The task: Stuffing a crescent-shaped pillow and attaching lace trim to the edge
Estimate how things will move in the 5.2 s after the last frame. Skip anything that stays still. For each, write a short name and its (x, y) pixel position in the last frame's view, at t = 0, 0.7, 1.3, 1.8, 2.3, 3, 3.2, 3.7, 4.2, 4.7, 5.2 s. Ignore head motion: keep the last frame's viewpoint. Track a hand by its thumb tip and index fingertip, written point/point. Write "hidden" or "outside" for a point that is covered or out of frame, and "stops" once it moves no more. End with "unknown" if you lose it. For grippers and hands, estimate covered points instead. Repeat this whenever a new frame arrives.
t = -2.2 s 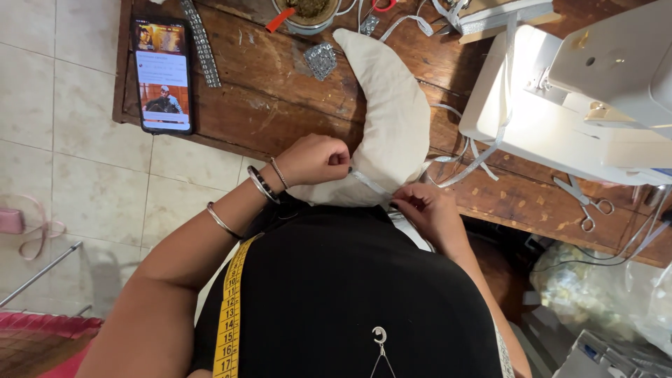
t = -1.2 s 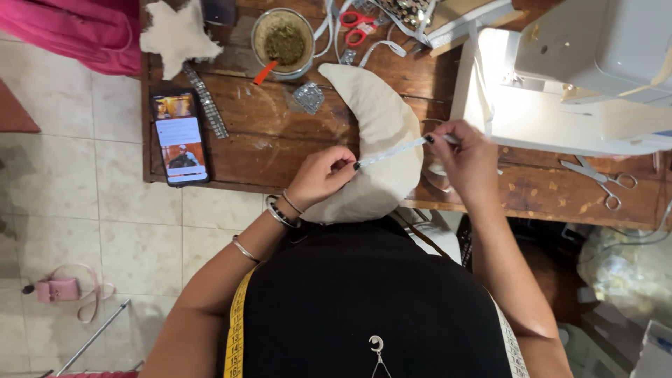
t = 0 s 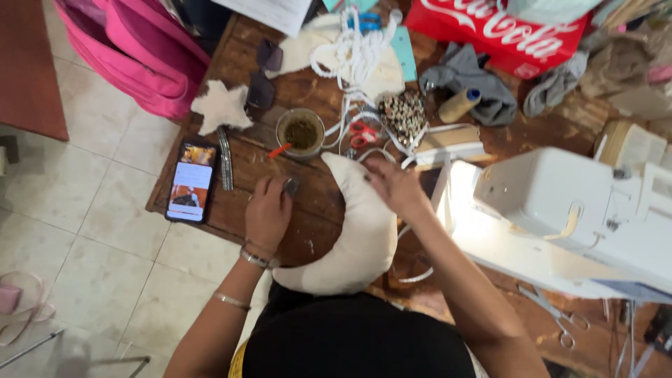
cream crescent-shaped pillow: (365, 239) (375, 233) (378, 247) (390, 234) (375, 177) (401, 193) (400, 183) (452, 168) (371, 182) (329, 171) (341, 191)
thin white satin ribbon: (404, 236) (414, 211) stops
left hand: (288, 193)/(288, 176) (370, 264)/(365, 218) (361, 275)/(366, 234) (362, 286)/(377, 242) (365, 218)/(368, 192) (365, 286)/(379, 246) (362, 280)/(374, 246) (296, 240)/(304, 236) (382, 261)/(392, 190) (366, 233)/(384, 195) (367, 212)/(381, 198)
right hand: (369, 181)/(366, 164) (373, 182)/(378, 172) (362, 192)/(364, 200) (381, 162)/(387, 165) (401, 208)/(400, 207) (446, 224)/(433, 215) (393, 226)/(421, 212) (421, 232)/(449, 221) (339, 295)/(357, 245) (378, 274)/(378, 238) (347, 293)/(362, 247)

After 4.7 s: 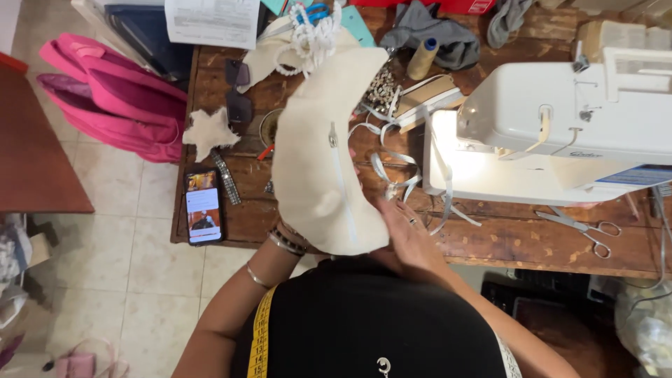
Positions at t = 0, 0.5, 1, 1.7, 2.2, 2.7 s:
cream crescent-shaped pillow: (315, 158) (336, 174) (366, 150) (362, 197) (363, 198) (376, 148)
left hand: (359, 199)/(368, 162) (359, 184)/(369, 167) (345, 203)/(345, 202) (328, 246)/(300, 199) (300, 235)/(302, 229) (348, 220)/(327, 150)
right hand: (386, 236)/(377, 205) (368, 266)/(370, 220) (420, 209)/(437, 182) (398, 248)/(421, 210) (422, 251)/(423, 237) (391, 235)/(391, 221)

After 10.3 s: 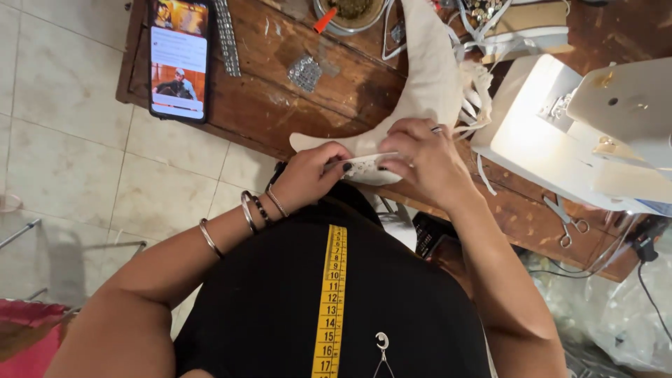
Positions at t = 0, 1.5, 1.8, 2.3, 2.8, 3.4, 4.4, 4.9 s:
cream lace trim strip: (373, 165) (388, 158) (385, 157) (410, 174) (392, 167) (350, 163) (430, 135) (451, 50)
left hand: (349, 166)/(350, 156) (330, 159)/(326, 152) (327, 159)/(324, 153) (325, 157)/(319, 155) (327, 160)/(324, 157) (304, 154)/(304, 146) (381, 143)/(384, 139) (402, 77)/(401, 76)
right hand: (386, 160)/(383, 146) (429, 149)/(439, 145) (429, 145)/(439, 143) (477, 189)/(484, 183) (464, 175)/(471, 163) (377, 168)/(383, 163) (507, 105)/(510, 113) (510, 22)/(520, 16)

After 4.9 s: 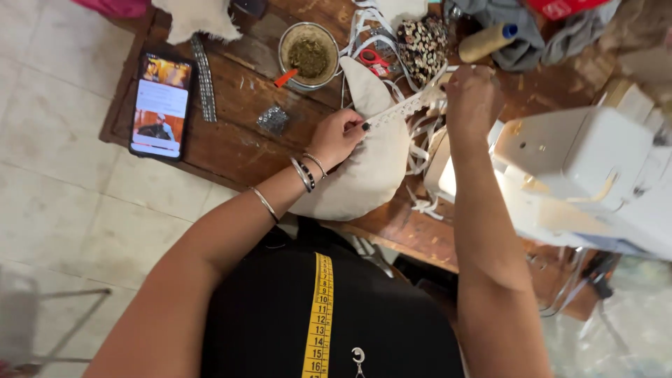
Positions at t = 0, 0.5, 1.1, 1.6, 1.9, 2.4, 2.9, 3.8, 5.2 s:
cream lace trim strip: (404, 108) (400, 99) (384, 205) (388, 219) (340, 216) (332, 206) (339, 206) (331, 206) (304, 206)
left hand: (363, 129)/(363, 128) (366, 139)/(364, 134) (317, 199)/(319, 193) (360, 231)/(361, 218) (315, 211)/(315, 203) (305, 200)/(306, 193) (321, 201)/(324, 199) (307, 200)/(303, 194) (272, 192)/(274, 187)
right hand: (450, 87)/(457, 83) (431, 63)/(444, 57) (451, 206)/(457, 203) (363, 248)/(366, 208) (352, 214)/(356, 214) (348, 203)/(359, 201) (348, 202)/(358, 200) (347, 201)/(356, 200) (323, 206)/(333, 205)

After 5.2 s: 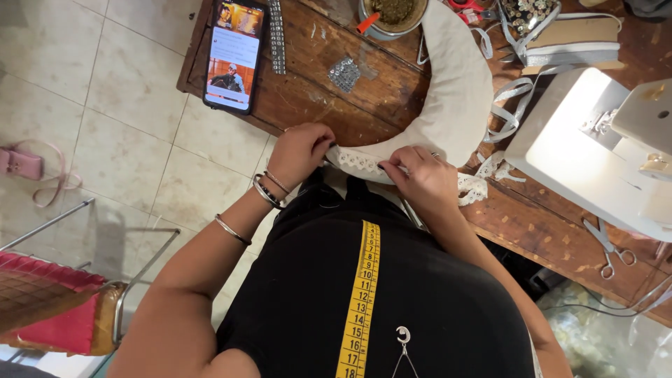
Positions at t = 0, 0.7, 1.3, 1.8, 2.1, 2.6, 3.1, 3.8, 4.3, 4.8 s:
cream crescent-shaped pillow: (452, 121) (452, 121) (452, 121) (452, 121) (452, 121) (452, 121) (452, 121) (452, 121) (443, 124) (409, 135)
cream lace trim strip: (363, 163) (360, 159) (364, 150) (376, 171) (377, 174) (384, 179) (386, 179) (413, 180) (415, 178) (380, 180)
left hand: (332, 145)/(334, 140) (334, 153)/(333, 148) (334, 153)/(332, 146) (336, 161)/(339, 155) (341, 159)/(340, 153) (359, 173)/(365, 172) (366, 166)/(354, 151) (381, 171)/(351, 149) (380, 173)/(351, 148) (345, 160)/(318, 119)
right hand: (384, 164)/(395, 164) (378, 157)/(392, 158) (385, 143)/(395, 137) (399, 172)/(405, 166) (401, 186)/(410, 179) (396, 185)/(405, 178) (396, 187)/(400, 177) (453, 179)/(450, 167) (462, 160)/(469, 122) (418, 178)/(421, 133)

